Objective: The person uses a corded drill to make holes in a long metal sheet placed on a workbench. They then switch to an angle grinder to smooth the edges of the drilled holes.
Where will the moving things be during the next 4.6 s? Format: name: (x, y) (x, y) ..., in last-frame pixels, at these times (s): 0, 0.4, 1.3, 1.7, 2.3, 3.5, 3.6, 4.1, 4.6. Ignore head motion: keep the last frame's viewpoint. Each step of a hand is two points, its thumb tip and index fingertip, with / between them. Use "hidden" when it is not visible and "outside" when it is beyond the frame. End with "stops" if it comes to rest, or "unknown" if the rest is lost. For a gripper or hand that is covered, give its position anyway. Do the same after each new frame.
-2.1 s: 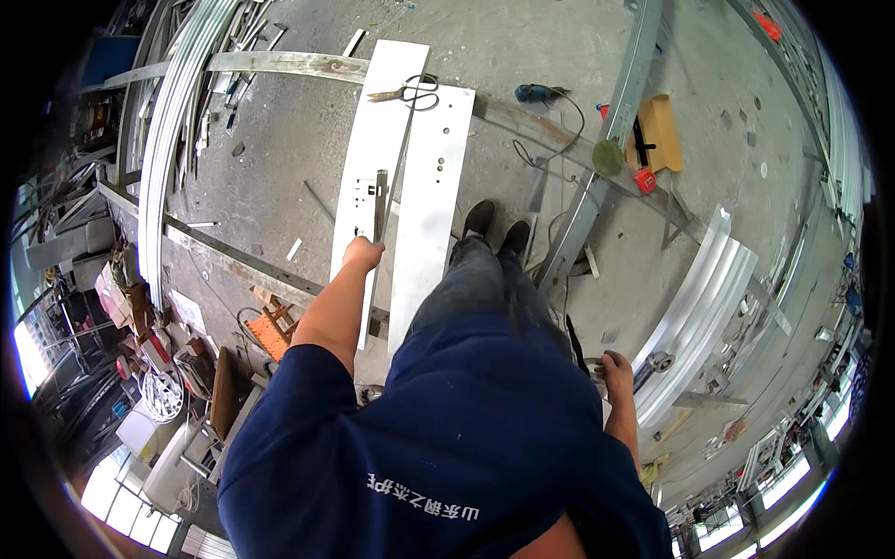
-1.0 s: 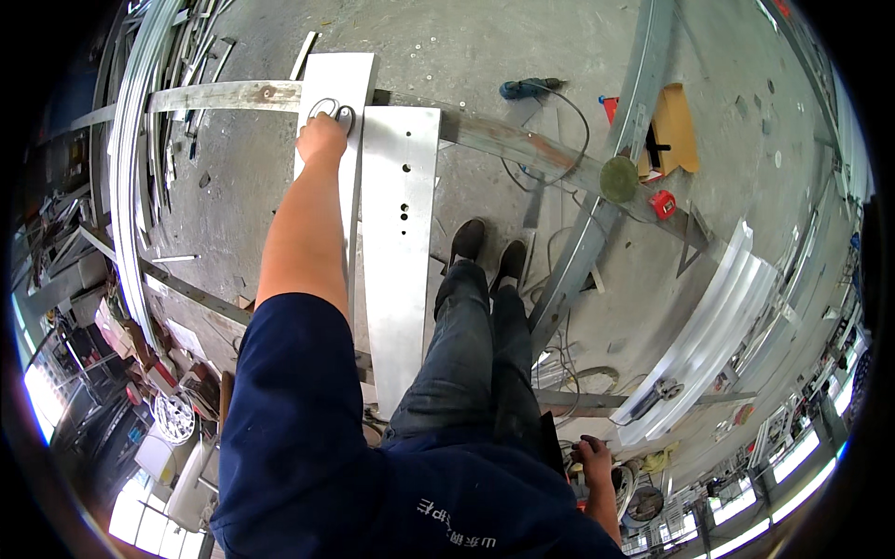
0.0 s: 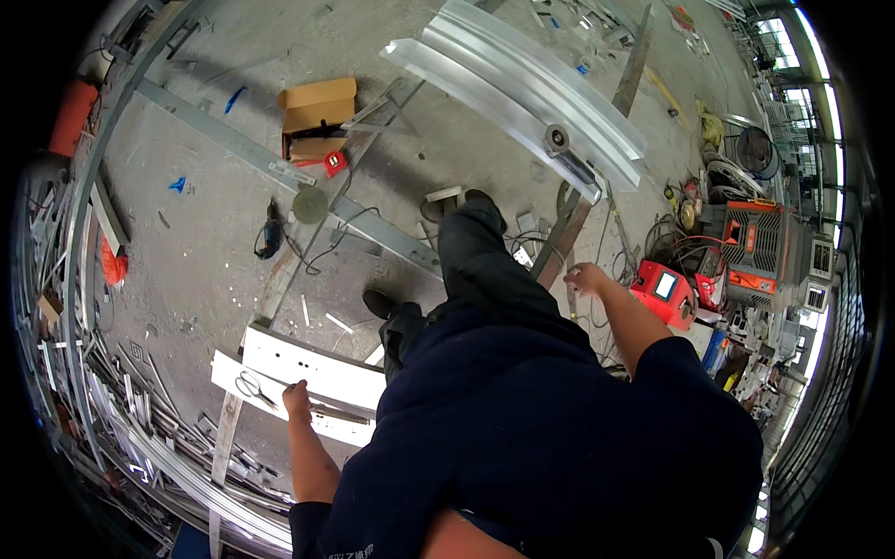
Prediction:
corded angle grinder: (573, 164) (563, 170) (615, 218) (443, 248) (293, 364) (323, 303) (323, 316) (371, 361) (395, 372)
gray grinding disc: (557, 138) (544, 147) (592, 179) (352, 186) (259, 388) (308, 309) (304, 321) (350, 393) (381, 400)
round metal flange nut: (557, 138) (542, 150) (590, 182) hidden hidden hidden hidden (346, 392) hidden
left hand: (302, 383)/(303, 389) (372, 414)/(368, 413) (411, 375)/(409, 380) (338, 375)/(330, 365) (372, 424)/(371, 417) (414, 346)/(416, 339) (400, 348)/(403, 340) (392, 389)/(359, 375) (413, 390)/(382, 381)
right hand: (562, 278)/(565, 276) (563, 191)/(576, 176) (605, 223)/(609, 223) (427, 274)/(410, 257) (307, 399)/(291, 375) (333, 324)/(339, 318) (333, 333)/(336, 329) (380, 363)/(367, 364) (391, 406)/(367, 426)

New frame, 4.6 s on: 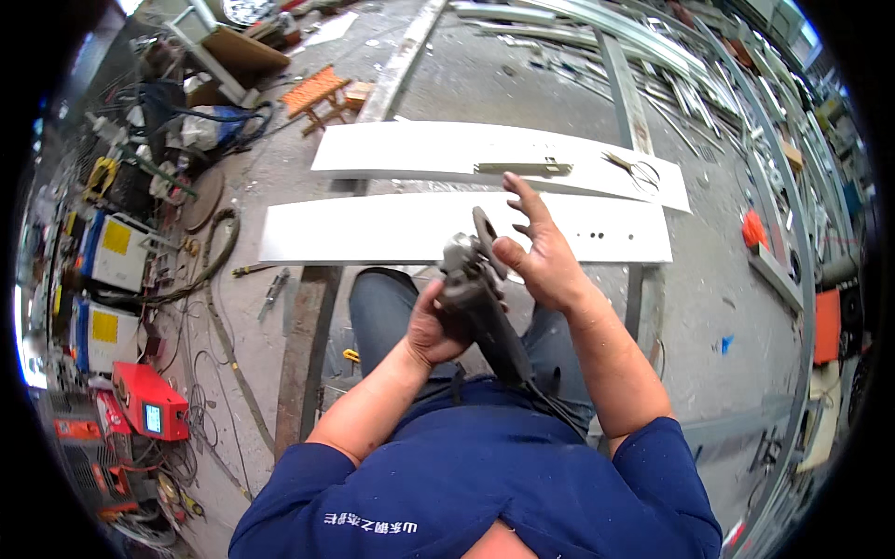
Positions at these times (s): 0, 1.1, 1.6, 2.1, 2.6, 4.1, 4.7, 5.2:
corded angle grinder: (478, 307) (473, 325) (410, 328) (407, 325) (410, 325) (399, 329) (391, 321) (410, 324)
gray grinding disc: (489, 242) (444, 258) (369, 279) (367, 275) (362, 275) (654, 300) (651, 309) (651, 309)
round metal flange nut: hidden hidden (384, 274) (388, 269) (394, 274) hidden (521, 232) (521, 232)
left hand: (431, 275)/(488, 273) (413, 277)/(476, 266) (355, 301)/(392, 279) (352, 296)/(396, 276) (352, 294)/(394, 274) (365, 295)/(394, 289) (364, 286)/(381, 283) (373, 279)/(399, 275)
right hand: (487, 252)/(507, 184) (427, 284)/(429, 229) (375, 275)/(389, 271) (369, 264)/(370, 266) (378, 248)/(371, 268) (632, 294)/(629, 287) (599, 273)/(605, 260) (654, 416)/(657, 415)

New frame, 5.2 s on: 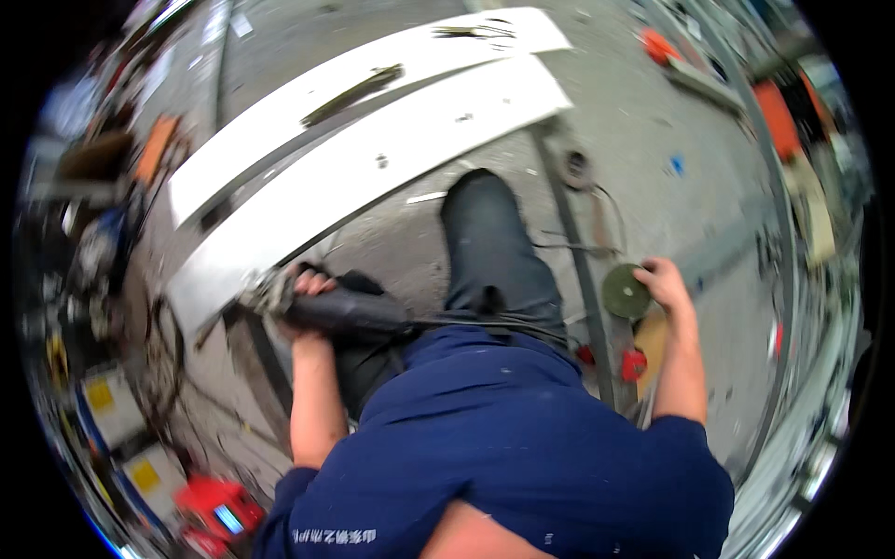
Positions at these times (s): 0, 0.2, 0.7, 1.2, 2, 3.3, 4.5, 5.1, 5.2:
corded angle grinder: (329, 310) (341, 303) (354, 312) (351, 312) (353, 308) (355, 303) (347, 302) (321, 361) (320, 347)
green cutting disc: (626, 291) (529, 212) (263, 290) (264, 290) (271, 283) (260, 291) (261, 276) (279, 347) (264, 316)
round metal flange nut: (380, 159) (380, 159) (380, 159) (380, 159) (380, 159) (262, 285) (272, 268) (294, 207) (300, 195)
left hand: (271, 290)/(291, 271) (288, 288)/(313, 266) (296, 281)/(326, 264) (290, 274)/(327, 263) (294, 277)/(326, 262) (296, 269)/(317, 254) (274, 284)/(303, 241) (269, 345)/(304, 264) (264, 328)/(301, 263)
right hand: (636, 272)/(639, 268) (569, 208)/(565, 197) (307, 269)/(310, 268) (308, 268)/(317, 266) (307, 248)/(320, 245) (285, 280)/(271, 268) (287, 286)/(246, 251) (302, 384)/(240, 330) (285, 354)/(230, 279)

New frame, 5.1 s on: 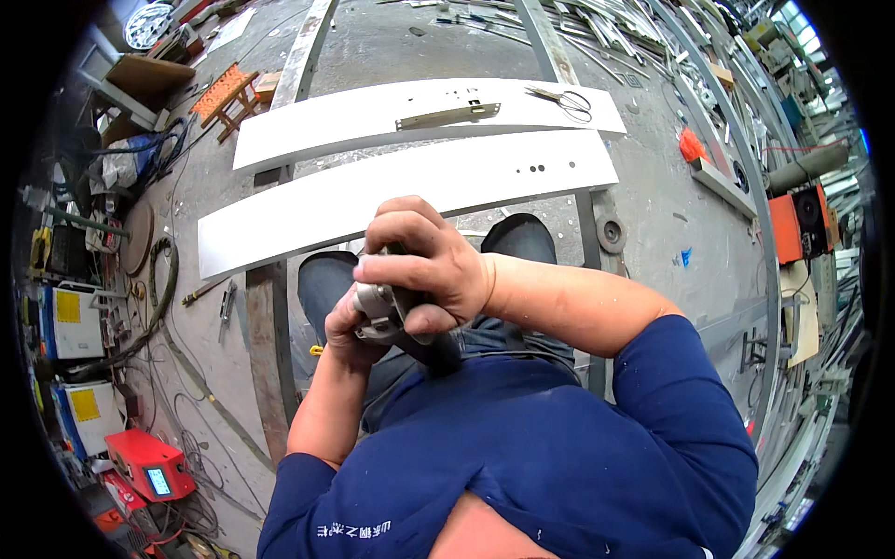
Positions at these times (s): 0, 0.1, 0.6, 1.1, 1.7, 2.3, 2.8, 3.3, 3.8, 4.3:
corded angle grinder: (406, 328) (401, 317) (490, 225) (544, 176) (634, 154) (682, 153) (654, 149) (640, 176) (626, 174) (624, 169)
green cutting disc: (393, 296) (372, 266) (470, 136) (548, 115) (593, 90) (633, 105) (594, 148) (583, 196) (576, 202) (575, 200)
round metal flange nut: (399, 189) (410, 180) (470, 136) (545, 109) (591, 87) (634, 110) (594, 155) hidden hidden hidden
long metal sheet with drilled holes: (403, 189) (403, 189) (403, 189) (403, 189) (403, 189) (419, 244) (430, 230) (458, 227) (471, 218) hidden
left hand: (343, 303)/(391, 242) (337, 287)/(384, 242) (489, 310)/(442, 227) (548, 262)/(514, 202) (644, 209)/(598, 191) (340, 234)/(359, 248) (366, 194)/(313, 201) (405, 220)/(331, 192) (398, 213)/(327, 184) unknown
right hand: (404, 338)/(350, 270) (395, 305)/(356, 220) (473, 230)/(469, 219) (538, 162)/(528, 166) (616, 126)/(611, 150) (665, 136)/(666, 159) (640, 155)/(640, 156) (628, 187)/(633, 183) (620, 186)/(619, 179) (619, 181)/(616, 174)

